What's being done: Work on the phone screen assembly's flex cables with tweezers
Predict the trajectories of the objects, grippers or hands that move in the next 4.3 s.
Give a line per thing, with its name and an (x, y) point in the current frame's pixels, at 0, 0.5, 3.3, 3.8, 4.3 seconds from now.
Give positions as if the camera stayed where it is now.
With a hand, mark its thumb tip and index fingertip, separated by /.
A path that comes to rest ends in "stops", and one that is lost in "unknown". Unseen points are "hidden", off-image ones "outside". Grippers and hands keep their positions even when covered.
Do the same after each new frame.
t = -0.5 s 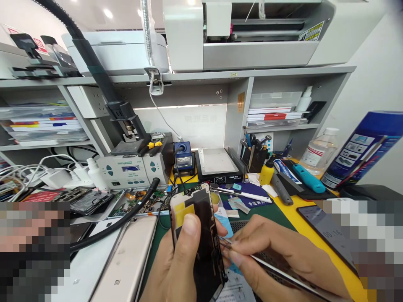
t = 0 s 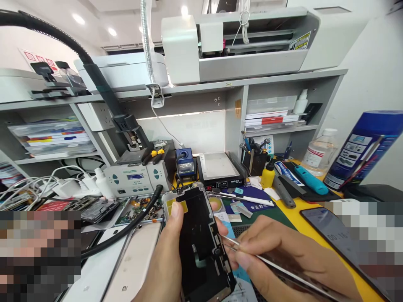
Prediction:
black phone screen assembly: (199, 250) (198, 248) hidden (194, 243) (199, 254)

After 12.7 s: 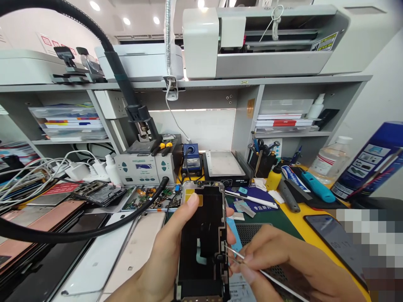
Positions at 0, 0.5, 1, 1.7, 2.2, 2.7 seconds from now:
right hand: (251, 264)/(248, 278) (248, 264)/(246, 269) (251, 265)/(249, 276) (254, 263)/(246, 272) stops

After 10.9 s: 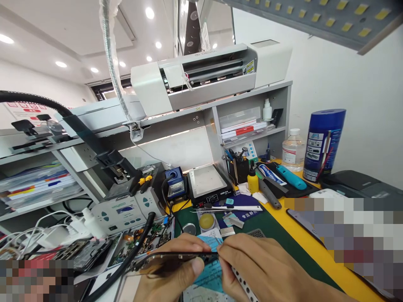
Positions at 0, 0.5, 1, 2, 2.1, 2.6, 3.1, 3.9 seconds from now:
black phone screen assembly: hidden hidden (188, 279) (186, 282) (185, 280) (196, 279) (198, 277) (161, 255)
metal tweezers: (242, 284) (245, 281) (246, 270) (246, 254) (246, 253) (251, 254) (250, 257) (247, 249)

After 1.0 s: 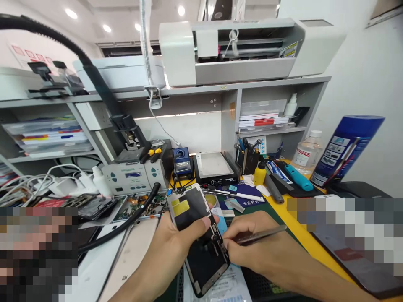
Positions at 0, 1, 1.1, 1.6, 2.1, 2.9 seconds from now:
black phone screen assembly: (198, 241) (197, 242) (197, 240) (208, 242) (210, 240) (179, 215)
metal tweezers: (252, 244) (252, 231) (253, 230) (256, 233) (256, 235) (262, 225)
left hand: (214, 214)/(215, 210) (207, 233)/(211, 210) (203, 243)/(212, 208) (208, 248)/(216, 209) (213, 251)/(218, 206) (162, 218)/(195, 180)

